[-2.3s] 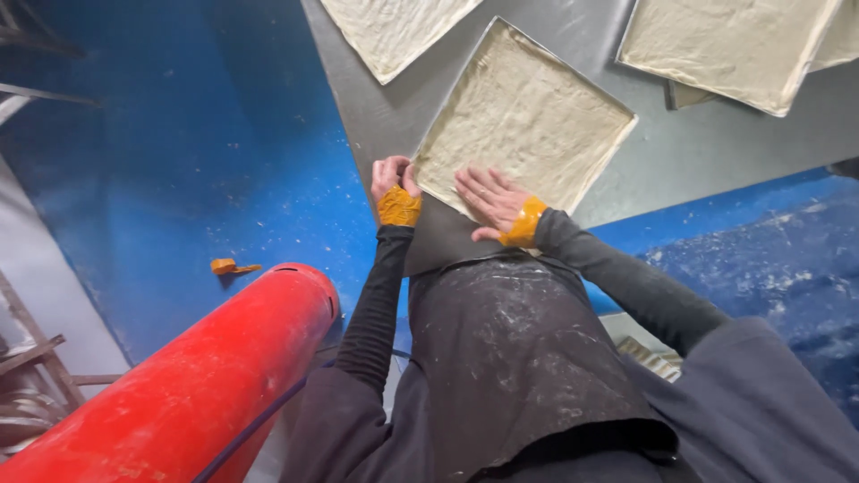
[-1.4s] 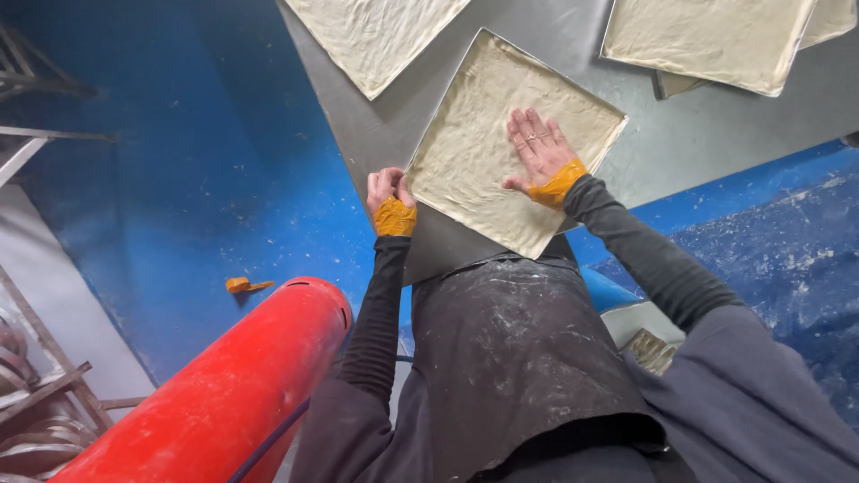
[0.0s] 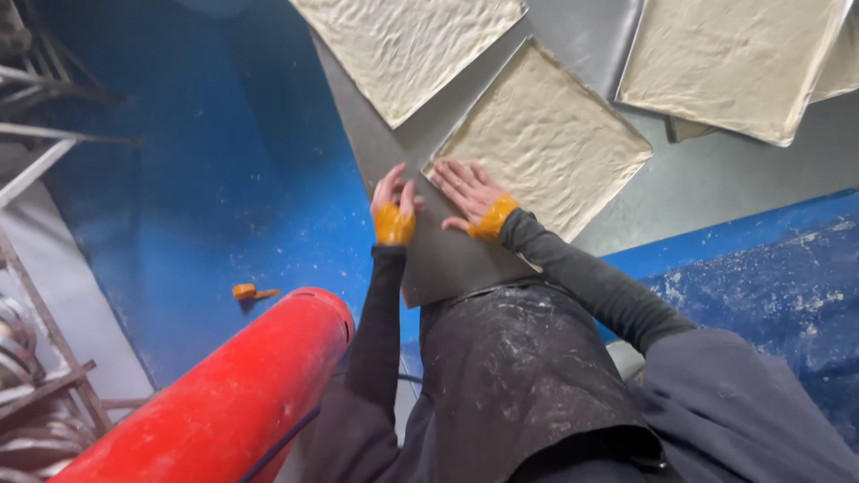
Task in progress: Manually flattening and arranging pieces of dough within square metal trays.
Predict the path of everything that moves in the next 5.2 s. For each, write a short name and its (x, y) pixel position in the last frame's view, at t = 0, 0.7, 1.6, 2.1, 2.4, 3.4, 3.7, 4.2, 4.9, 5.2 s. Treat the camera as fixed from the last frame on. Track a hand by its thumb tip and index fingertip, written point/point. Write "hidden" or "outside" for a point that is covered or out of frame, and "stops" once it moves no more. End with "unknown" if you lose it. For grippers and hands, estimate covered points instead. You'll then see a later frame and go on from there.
square metal tray of dough: (537, 154) (545, 145) (541, 160) (546, 160) (546, 156) (549, 154) (565, 166) (484, 127) outside (390, 58)
square metal tray of dough: (732, 51) (732, 51) (732, 51) (732, 51) (732, 51) (732, 51) (732, 51) (732, 51) (727, 52) (637, 132)
left hand: (409, 184)/(404, 168) (445, 191)/(436, 194) (435, 186)/(432, 166) (439, 184)/(433, 166) (442, 186)/(435, 166) (444, 185)/(441, 176) (459, 181)/(460, 177) (404, 185)/(407, 178) (421, 83)/(419, 81) (439, 133)/(440, 136)
right hand: (443, 228)/(435, 174) (463, 178)/(477, 118) (474, 235)/(480, 172) (479, 188)/(502, 128) (489, 159)/(519, 98) (584, 152)/(607, 121) (633, 204)/(638, 195) (643, 136)/(621, 130) (655, 131)/(648, 141) (633, 228)/(632, 230)

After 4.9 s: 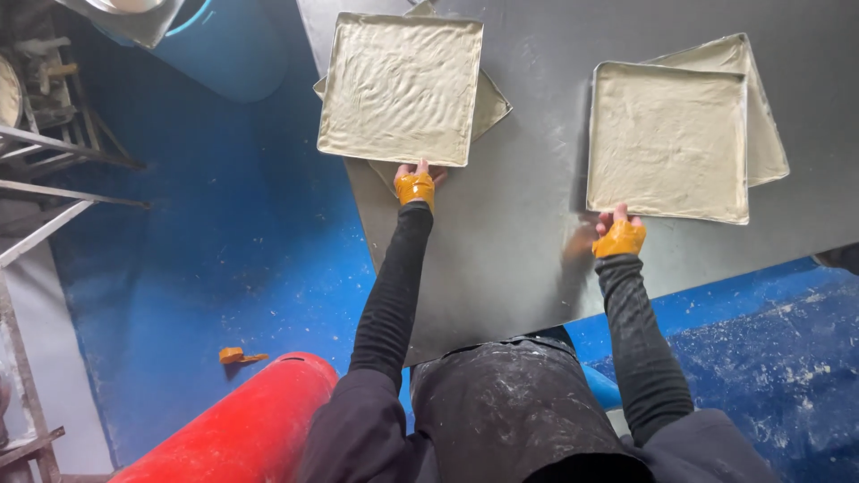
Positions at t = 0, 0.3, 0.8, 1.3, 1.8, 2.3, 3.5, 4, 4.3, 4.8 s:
square metal tray of dough: (401, 90) (404, 131) stops
square metal tray of dough: (668, 142) (604, 202) (544, 240) (538, 243) (540, 216) (538, 235) (542, 228) (550, 218) (550, 220) (556, 225)
left hand: (420, 160)/(419, 159) (436, 201)/(436, 204) (479, 271)/(473, 263) (474, 269)/(467, 262) (488, 288)/(487, 278) (448, 268)/(449, 267) (458, 274)/(451, 269) (460, 267)/(449, 253) (463, 238)/(453, 235) (464, 240)/(454, 239)
right hand: (622, 204)/(618, 212) (612, 289)/(611, 291) (555, 280)/(572, 238) (490, 299)/(478, 256) (466, 264)/(457, 224) (467, 315)/(457, 275) (477, 216)/(491, 185) (484, 291)/(478, 250) (471, 283)/(470, 241) (481, 251)/(490, 211)

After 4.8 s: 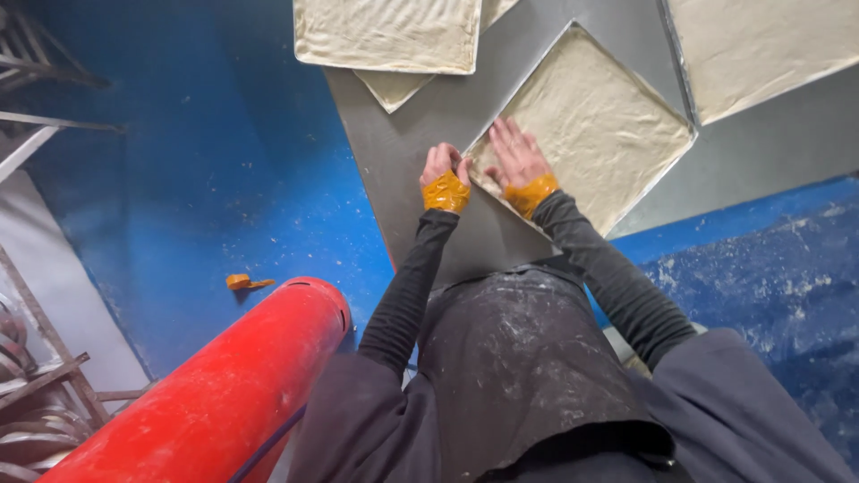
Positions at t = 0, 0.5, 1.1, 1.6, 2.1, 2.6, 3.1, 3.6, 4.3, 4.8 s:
square metal tray of dough: (580, 141) (582, 140) (574, 149) (577, 149) (593, 146) (598, 156) (592, 160) (586, 155) (591, 152) (489, 46)
left hand: (467, 159)/(455, 159) (466, 170)/(453, 171) (462, 166)/(461, 146) (473, 154)/(458, 154) (469, 161)/(458, 160) (471, 173)/(461, 170) (484, 192)/(488, 159) (483, 194)/(485, 158) (495, 176)/(491, 171) (394, 130)/(386, 109)
right hand: (486, 172)/(497, 123) (497, 122)/(519, 76) (488, 217)/(477, 168) (470, 205)/(471, 160) (517, 213)/(536, 157) (553, 186)/(602, 133) (495, 160)/(512, 102) (483, 115)/(501, 69) (668, 187)/(668, 182) (674, 89)/(649, 82)

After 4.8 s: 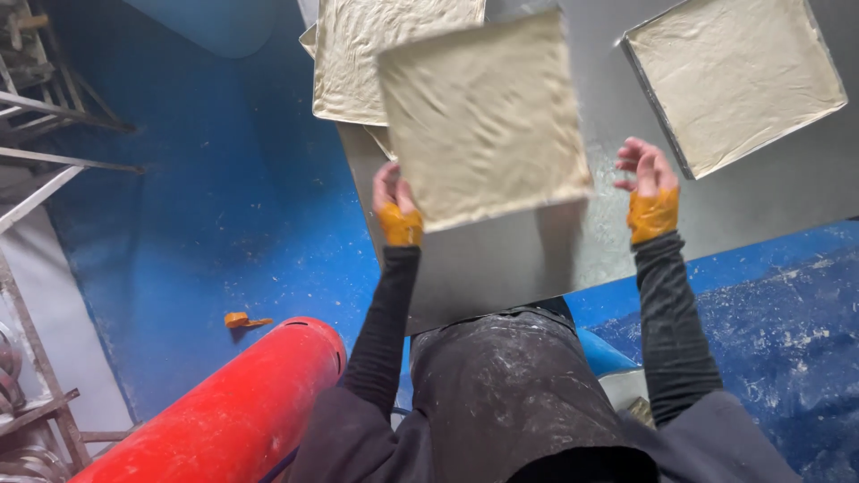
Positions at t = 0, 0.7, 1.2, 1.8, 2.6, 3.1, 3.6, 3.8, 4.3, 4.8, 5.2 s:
square metal tray of dough: (483, 121) (432, 64) stops
square metal tray of dough: (735, 72) (737, 72) (584, 203) (575, 205) (577, 191) (581, 189) (572, 184) (576, 186) (581, 189) (588, 200) (581, 195)
left hand: (402, 182)/(395, 164) (369, 122)/(357, 116) (502, 236)/(495, 225) (505, 242)/(494, 230) (482, 233)/(471, 222) (479, 229)/(472, 228) (468, 222)/(472, 222) (471, 223)/(471, 224) (481, 239)/(474, 232) (476, 232)/(468, 218) (471, 202)/(469, 196)
right hand: (651, 154)/(629, 147) (671, 166)/(679, 169) (523, 251)/(534, 225) (505, 244)/(504, 198) (494, 269)/(482, 230) (494, 232)/(497, 192) (491, 229)/(495, 178) (484, 274)/(480, 232) (489, 251)/(493, 200) (502, 257)/(495, 214) (477, 243)/(480, 206)

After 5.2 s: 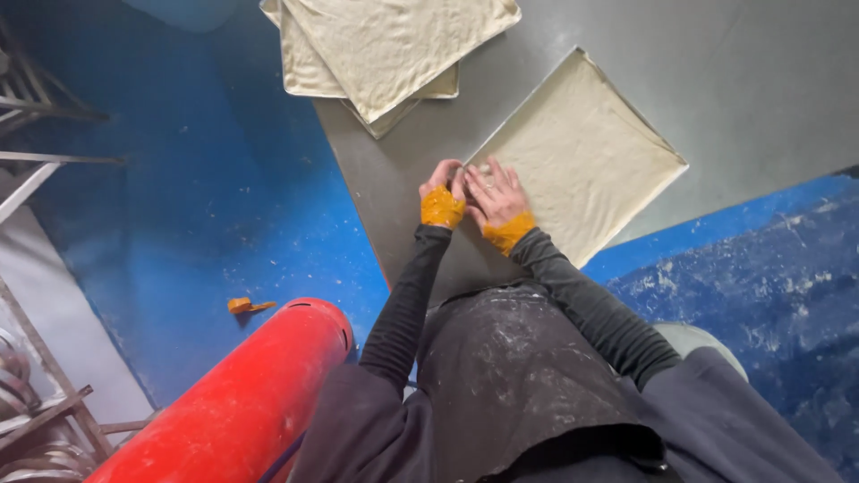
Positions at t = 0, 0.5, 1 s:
left hand: (460, 173)/(457, 166) (476, 182)/(458, 187) (477, 206)/(464, 211)
right hand: (469, 216)/(470, 177) (480, 230)/(485, 178) (496, 161)/(513, 106)

